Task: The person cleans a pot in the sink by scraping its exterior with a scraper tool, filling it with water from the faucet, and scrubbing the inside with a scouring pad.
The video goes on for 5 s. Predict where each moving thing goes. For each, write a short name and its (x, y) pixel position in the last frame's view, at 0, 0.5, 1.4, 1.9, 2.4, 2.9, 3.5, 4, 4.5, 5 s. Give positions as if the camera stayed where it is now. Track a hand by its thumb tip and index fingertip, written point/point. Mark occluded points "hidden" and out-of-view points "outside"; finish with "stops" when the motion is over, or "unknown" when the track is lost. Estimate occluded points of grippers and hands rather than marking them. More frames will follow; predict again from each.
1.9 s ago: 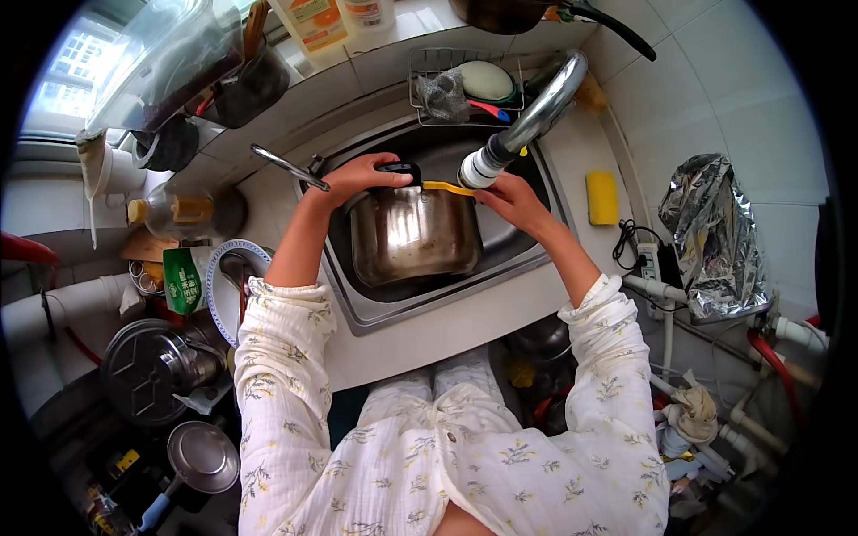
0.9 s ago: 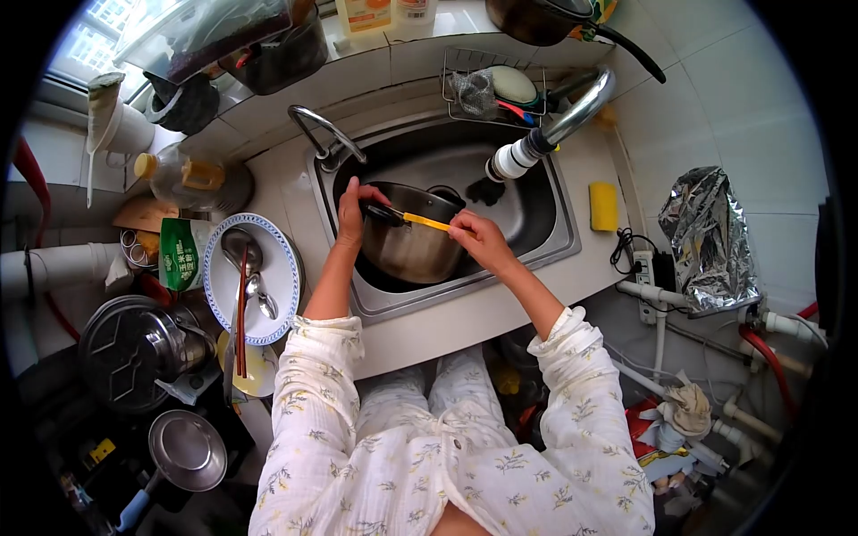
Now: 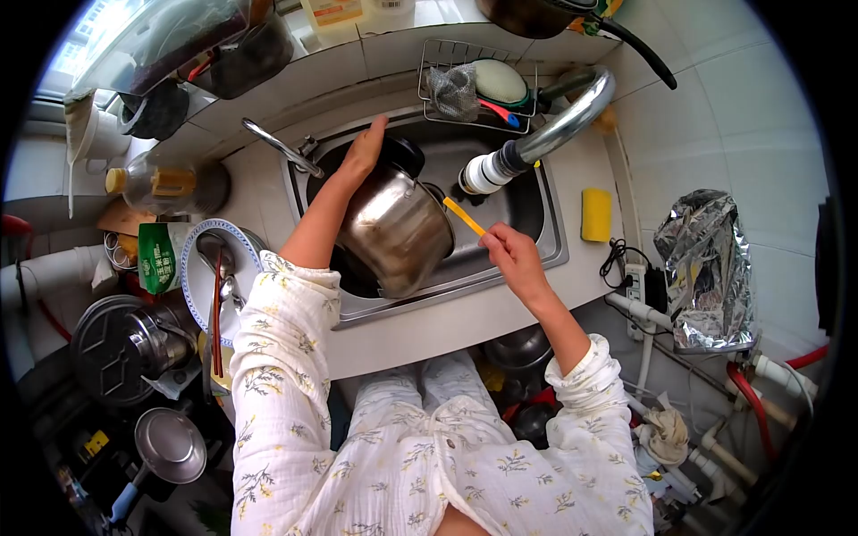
yellow scraper brush: (465, 217) (451, 214) (448, 200) (464, 227) (453, 203) (459, 207) (452, 217) (448, 221) (455, 233) (445, 215)
left hand: (383, 113)/(384, 133) (383, 113)/(387, 133) (403, 115)/(400, 139) (405, 116)/(401, 138) (417, 119)/(409, 140) (423, 122)/(423, 135) (413, 119)/(410, 134) stops
right hand: (488, 238)/(489, 245) (468, 234)/(469, 244) (463, 227)/(459, 244) (474, 246)/(469, 263) (470, 215)/(471, 236) (477, 222)/(480, 242) (468, 236)/(463, 255) (457, 246)/(452, 264) (463, 253)/(459, 271) (456, 242)/(452, 260)

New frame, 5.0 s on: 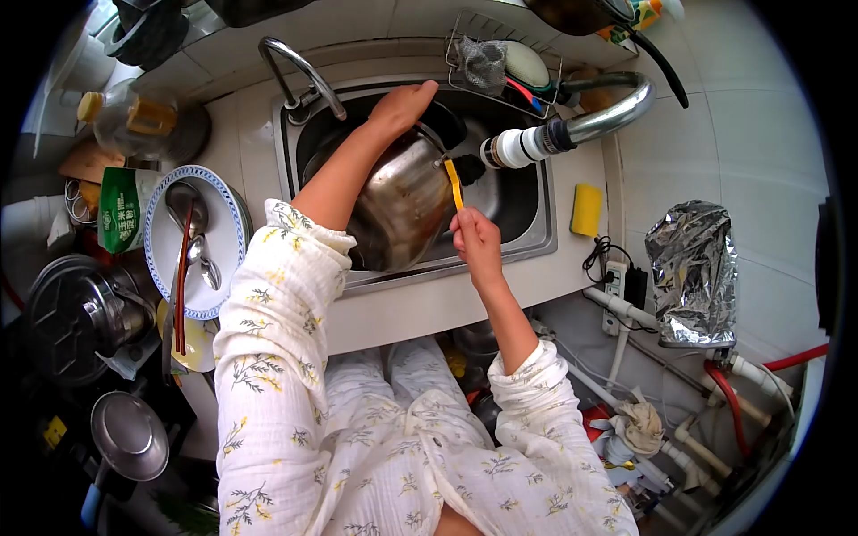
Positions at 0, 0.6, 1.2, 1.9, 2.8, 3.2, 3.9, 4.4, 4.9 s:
stainless steel pot with black handles: (401, 198) (405, 200) (408, 199) (402, 202) (404, 218) (407, 209) (402, 207) stops
yellow scraper brush: (456, 186) (463, 196) (466, 205) (471, 192) (454, 210) (449, 211) (448, 198) (450, 206) (446, 175)
left hand: (433, 84)/(426, 105) (438, 84)/(431, 106) (447, 92)/(435, 104) (443, 96)/(440, 104) (482, 138)/(460, 138) (465, 150)/(449, 141) (442, 139)/(451, 133) (436, 130)/(446, 121) (433, 131)/(443, 123)
right hand: (465, 215)/(457, 235) (470, 219)/(464, 239) (475, 225)/(469, 247) (484, 197)/(483, 219) (470, 243)/(457, 250) (452, 237)/(440, 252) (452, 226)/(444, 244) (448, 231)/(432, 245) (449, 200)/(432, 216)

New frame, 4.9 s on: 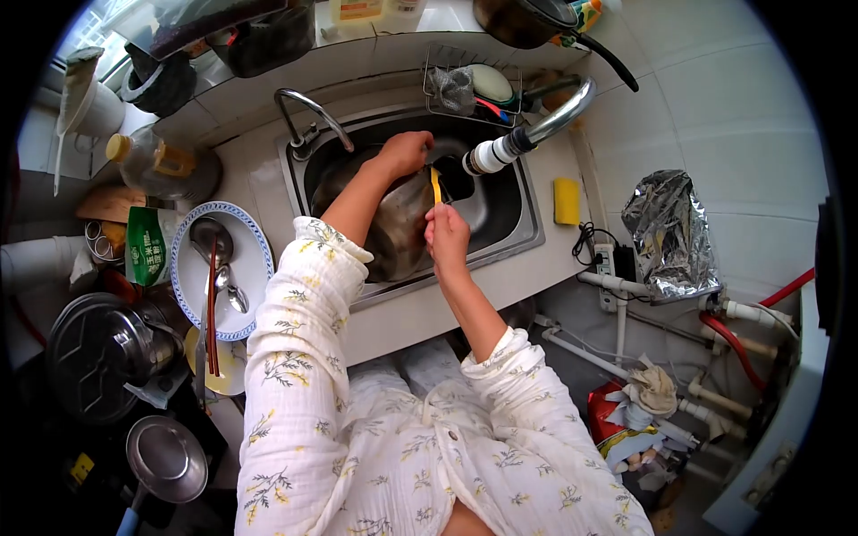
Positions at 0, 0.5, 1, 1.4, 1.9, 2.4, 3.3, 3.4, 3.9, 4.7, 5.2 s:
yellow scraper brush: (437, 188) (444, 208) (446, 200) (449, 195) (443, 207) (440, 191) (440, 184) (440, 191) (437, 180) (439, 198) (443, 188)
right hand: (442, 208)/(430, 223) (447, 226)/(437, 241) (446, 216)/(436, 226) (448, 205)/(435, 215) (442, 221)/(430, 230) (444, 191)/(431, 201) (443, 178)/(431, 189) (443, 195)/(433, 207) (441, 179)/(432, 191) (444, 206)/(433, 220) (446, 187)/(436, 200)

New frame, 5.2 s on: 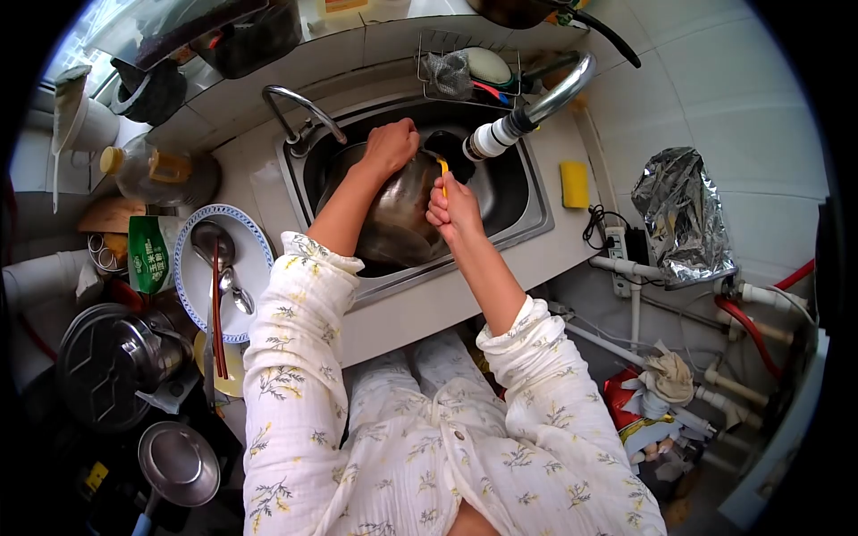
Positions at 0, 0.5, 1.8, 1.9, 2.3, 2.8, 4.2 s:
yellow scraper brush: (444, 176) (443, 182) (435, 166) (441, 170) (445, 172) (430, 162) (487, 179)
left hand: (412, 135)/(410, 134) (411, 133)/(410, 133) (407, 132)/(406, 133) (406, 131)/(405, 133) (403, 132)/(402, 133) (401, 127)/(399, 131) (389, 125)/(385, 139)
right hand: (447, 174)/(437, 189) (450, 191)/(441, 205) (449, 183)/(457, 188) (455, 187)/(462, 193) (462, 189)/(468, 203) (449, 178)/(456, 189) (506, 195)/(507, 212)

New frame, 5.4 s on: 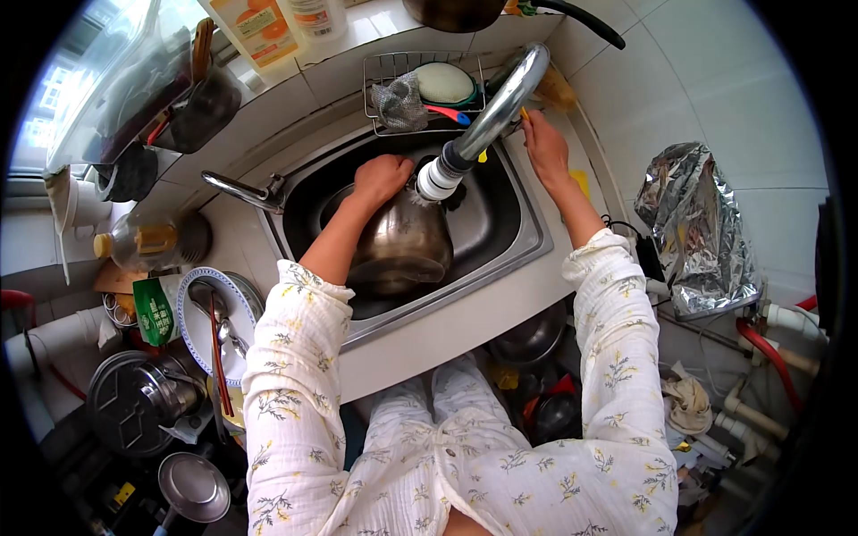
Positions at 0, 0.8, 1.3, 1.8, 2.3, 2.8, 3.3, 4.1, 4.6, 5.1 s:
stainless steel pot with black handles: (399, 239) (408, 245) (406, 259) (408, 263) (413, 227) (420, 236) (414, 230) (382, 245) (379, 250) (373, 251)
yellow scraper brush: (526, 119) (500, 203) (451, 253) (483, 268) (497, 263) (493, 236) (555, 172) (442, 237) (438, 218) (430, 215)
left hand: (409, 161)/(406, 167) (425, 188)/(415, 181) (425, 213)/(421, 202) (393, 253)/(389, 246) (407, 179)/(408, 181) (405, 208)/(403, 217) (401, 196)/(398, 200) (396, 235)/(390, 236) (388, 233)/(380, 211) (382, 235)/(410, 207)
right hand: (523, 122)/(527, 123) (506, 228)/(500, 232) (464, 277)/(456, 278) (491, 293)/(489, 290) (506, 287)/(503, 286) (511, 258)/(512, 247) (584, 215)/(587, 201) (486, 256)/(470, 244) (476, 239)/(458, 222) (453, 227)/(447, 216)

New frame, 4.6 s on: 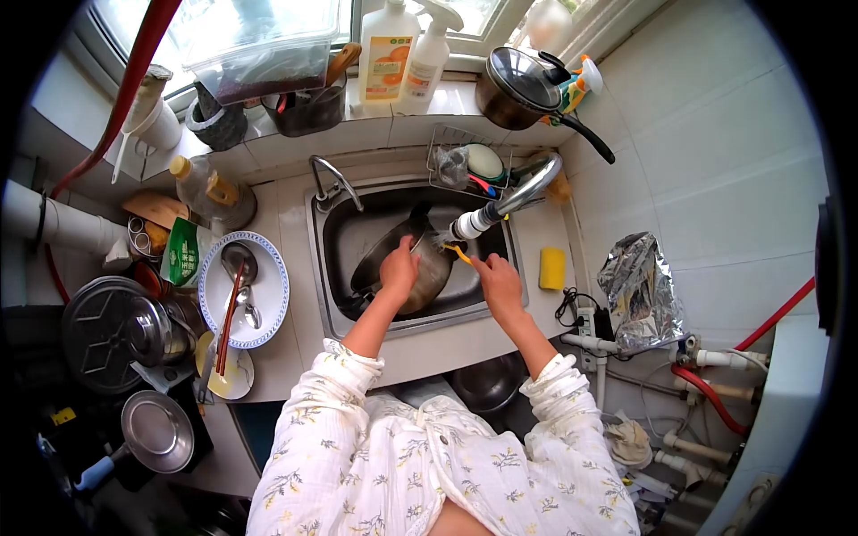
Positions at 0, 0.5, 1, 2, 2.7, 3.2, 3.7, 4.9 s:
stainless steel pot with black handles: (405, 268) (402, 267) (404, 268) (403, 260) (409, 257) (417, 256) (414, 261) (389, 255)
yellow scraper brush: (460, 253) (454, 250) (451, 252) (580, 188) (455, 113) stops
left hand: (417, 256)/(415, 239) (413, 256)/(440, 241) (416, 252)/(442, 236) (415, 256)/(406, 244) (437, 278)/(434, 269) (421, 301)/(423, 302) (382, 292)/(374, 268) (364, 265)/(362, 268)
right hand: (484, 273)/(474, 259) (469, 262)/(466, 254) (471, 268)/(465, 258) (614, 218)/(609, 214) (457, 97)/(456, 84) (562, 111)/(554, 94) (484, 267)/(486, 256) (450, 247)/(451, 233)

